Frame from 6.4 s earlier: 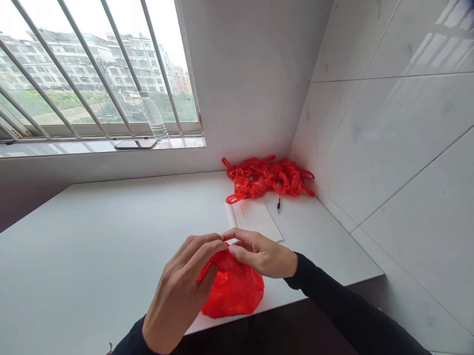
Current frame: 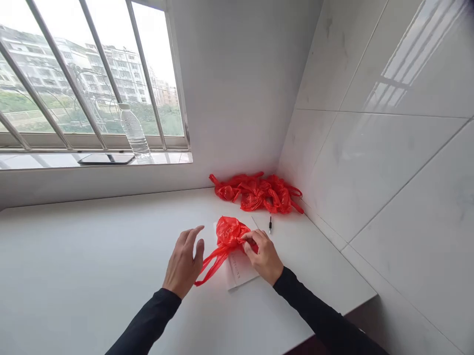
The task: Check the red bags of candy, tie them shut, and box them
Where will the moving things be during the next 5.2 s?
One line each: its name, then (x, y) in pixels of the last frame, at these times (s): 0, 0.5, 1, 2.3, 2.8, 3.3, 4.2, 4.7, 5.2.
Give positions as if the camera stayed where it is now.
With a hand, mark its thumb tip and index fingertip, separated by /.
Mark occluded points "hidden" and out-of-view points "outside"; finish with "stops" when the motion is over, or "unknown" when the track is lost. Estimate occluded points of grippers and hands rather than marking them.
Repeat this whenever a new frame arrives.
red plastic candy bag: (231, 234) (236, 243) (237, 259) (234, 262) (233, 266) (231, 269) (244, 272) (249, 256) (273, 307)
left hand: (205, 242)/(209, 229) (205, 240)/(205, 243) (229, 271)/(232, 265) (206, 258)/(205, 255) (212, 258)/(208, 261) (219, 259)/(212, 273) (221, 269)/(214, 281) (205, 240)/(210, 237) unknown
right hand: (247, 243)/(242, 241) (269, 245)/(265, 244) (251, 267)/(244, 252) outside unknown

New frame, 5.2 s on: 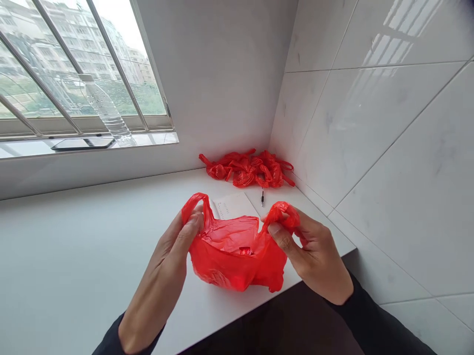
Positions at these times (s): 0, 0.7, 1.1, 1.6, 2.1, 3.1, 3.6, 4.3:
red plastic candy bag: (237, 255) (253, 284) (259, 300) (235, 303) (232, 301) (234, 279) (238, 286) (241, 275)
right hand: (270, 230)/(267, 228) (272, 253)/(252, 236) (245, 316)/(230, 272) (255, 256)/(245, 253) (251, 280)/(243, 276) (248, 241)/(240, 244) (241, 256)/(230, 250) (251, 244)/(248, 243)

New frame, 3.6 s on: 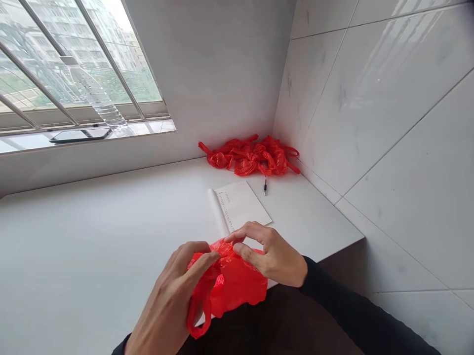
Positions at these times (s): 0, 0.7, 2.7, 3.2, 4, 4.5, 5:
red plastic candy bag: (233, 279) (235, 269) outside hidden hidden hidden hidden
red plastic candy bag: (245, 165) (245, 165) (245, 165) (245, 165) (229, 179) (211, 215) (205, 212)
left hand: (196, 277)/(223, 251) (207, 273)/(217, 236) outside unknown
right hand: (237, 249)/(225, 243) (246, 237)/(244, 236) unknown

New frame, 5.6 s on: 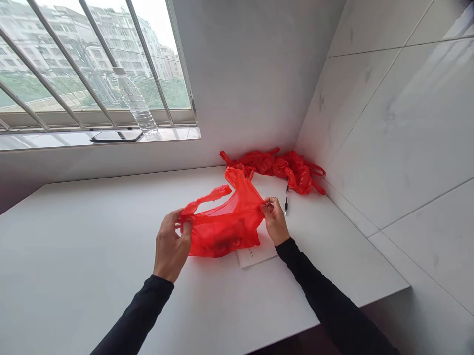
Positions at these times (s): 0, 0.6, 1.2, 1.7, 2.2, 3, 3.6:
red plastic candy bag: (222, 227) (222, 230) (219, 238) (224, 240) (220, 240) (226, 246) (229, 246)
left hand: (194, 218)/(194, 213) (193, 219)/(197, 213) (193, 223)/(193, 217) (212, 232)/(209, 227) (202, 221)/(198, 235) (216, 225)/(217, 228) (217, 226)/(220, 229)
right hand: (261, 204)/(262, 204) (251, 218)/(249, 204) (232, 235)/(230, 237) (245, 232)/(252, 217) (239, 230)/(236, 230) (240, 232)/(238, 221) (232, 256)/(225, 249)

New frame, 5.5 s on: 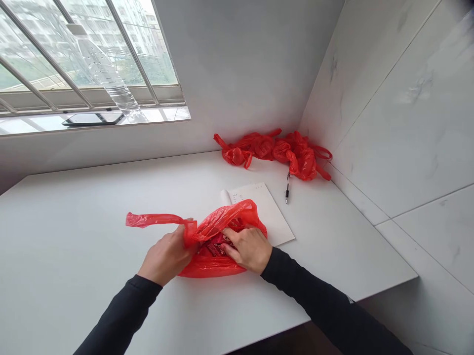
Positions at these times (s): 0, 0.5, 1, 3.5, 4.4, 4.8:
left hand: (198, 241)/(195, 235) (197, 233)/(185, 243) (208, 231)/(197, 245) unknown
right hand: (223, 245)/(222, 234) (224, 245)/(219, 226) (220, 241)/(218, 222) (228, 222)/(236, 236) (246, 202)/(244, 202) (217, 167)/(217, 150)

